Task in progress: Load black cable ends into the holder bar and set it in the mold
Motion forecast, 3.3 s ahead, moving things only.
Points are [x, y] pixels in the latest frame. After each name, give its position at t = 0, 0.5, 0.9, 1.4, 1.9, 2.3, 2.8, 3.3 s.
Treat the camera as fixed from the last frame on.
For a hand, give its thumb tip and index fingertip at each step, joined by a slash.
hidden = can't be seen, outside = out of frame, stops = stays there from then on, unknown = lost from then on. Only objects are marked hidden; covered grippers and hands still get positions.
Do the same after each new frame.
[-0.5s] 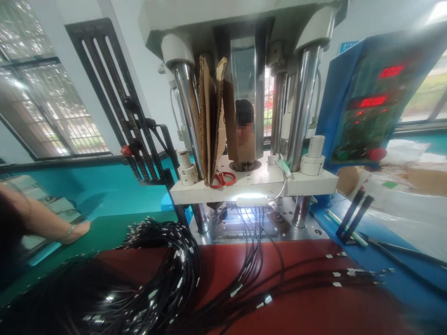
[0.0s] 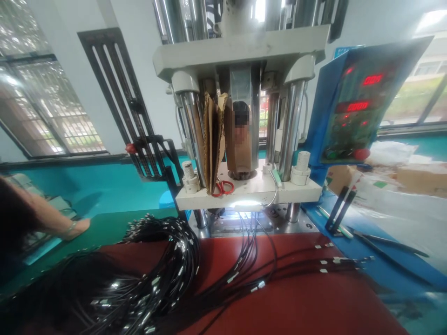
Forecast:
small bunch of black cables: [293, 262] [293, 262] [293, 262] [293, 262] [245, 284] [269, 274] [270, 279] [262, 284]

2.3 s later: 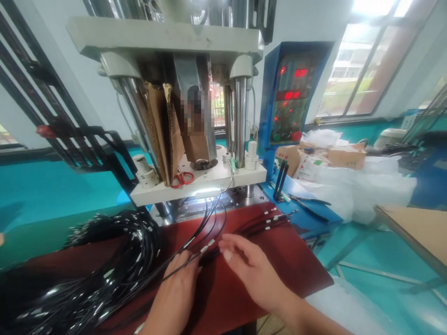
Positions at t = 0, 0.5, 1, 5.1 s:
small bunch of black cables: [223, 240] [224, 243] [218, 249] hidden
left hand: [198, 269]/[205, 258] [195, 261]/[198, 257] [192, 263]/[198, 260] [131, 283]/[139, 259]
right hand: [227, 253]/[223, 241] [252, 260]/[245, 259] [237, 235]/[232, 234] [224, 227]/[221, 218]

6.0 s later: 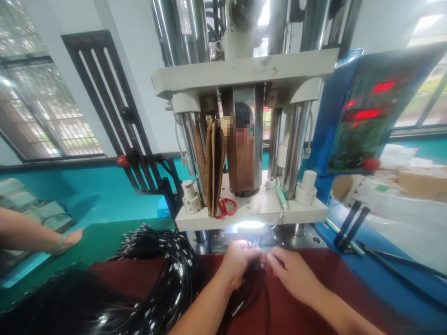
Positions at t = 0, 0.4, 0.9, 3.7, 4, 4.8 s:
small bunch of black cables: [254, 272] [254, 270] [254, 272] [105, 250] hidden hidden
metal holder bar: hidden hidden hidden [264, 254] [282, 301] [285, 306]
whitish plastic runner scrap: hidden hidden hidden [264, 252] [279, 294] [290, 314]
left hand: [265, 251]/[264, 257] [262, 251]/[262, 256] [262, 247]/[261, 254] [114, 248]/[118, 259] unknown
right hand: [270, 255]/[274, 270] [267, 260]/[265, 271] [268, 264]/[267, 275] [293, 247]/[290, 254] [312, 287]/[304, 285] [320, 315]/[308, 315]

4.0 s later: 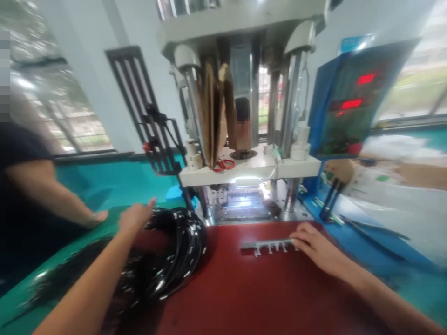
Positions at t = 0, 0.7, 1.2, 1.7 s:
large bundle of black cables: [168, 262] [168, 262] [168, 262] [178, 259]
whitish plastic runner scrap: [271, 249] [275, 253] [412, 314] hidden
right hand: [297, 242]/[291, 244] [297, 253]/[289, 254] outside [212, 238]/[214, 229]

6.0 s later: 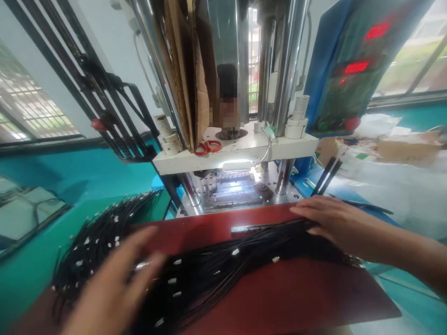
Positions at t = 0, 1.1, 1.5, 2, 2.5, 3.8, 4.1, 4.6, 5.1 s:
large bundle of black cables: [210, 268] [171, 277] stops
small bunch of black cables: hidden hidden hidden [240, 240] [239, 236] [231, 234] [234, 236] [243, 214] [293, 273]
left hand: [160, 282]/[154, 241] [232, 253]/[232, 247] [229, 246]/[231, 249] [227, 242]/[229, 242] [230, 244]/[228, 248] [229, 251]/[228, 246] [227, 249]/[229, 245] [229, 233]/[230, 239] outside/[279, 319]
right hand: [311, 235]/[290, 217] [257, 234]/[258, 234] [258, 249]/[259, 241] [254, 240]/[259, 241] [250, 240]/[248, 232] [244, 235]/[244, 233] [257, 254]/[259, 244] [277, 227]/[275, 223] [321, 255]/[309, 252]

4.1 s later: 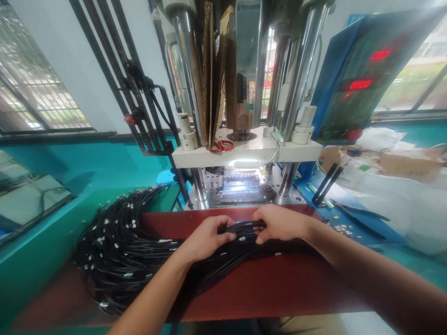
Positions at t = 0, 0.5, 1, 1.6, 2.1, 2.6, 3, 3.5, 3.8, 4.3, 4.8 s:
metal holder bar: [285, 221] [285, 221] [285, 221] [285, 221] [285, 221] [285, 221] [285, 221] [267, 221] [267, 213] [266, 195] [266, 178]
small bunch of black cables: [242, 226] [252, 205] [297, 251] [259, 234] [274, 244] [271, 238] [262, 242] [271, 251] [254, 241] [241, 227] [244, 222]
left hand: [236, 236]/[236, 233] [240, 220]/[239, 226] [292, 304]/[283, 287] [269, 226]/[265, 230] [284, 255]/[269, 255] [275, 238]/[267, 236] [268, 238]/[266, 238] [282, 256]/[279, 255] [260, 231]/[261, 229] [248, 215]/[247, 213] [252, 199]/[250, 200]
right hand: [262, 243]/[264, 235] [282, 218]/[281, 216] [322, 237]/[311, 237] [303, 291]/[303, 295] [286, 187]/[278, 184] [271, 188]/[265, 196] [272, 193]/[264, 185] [292, 223]/[283, 223] unknown

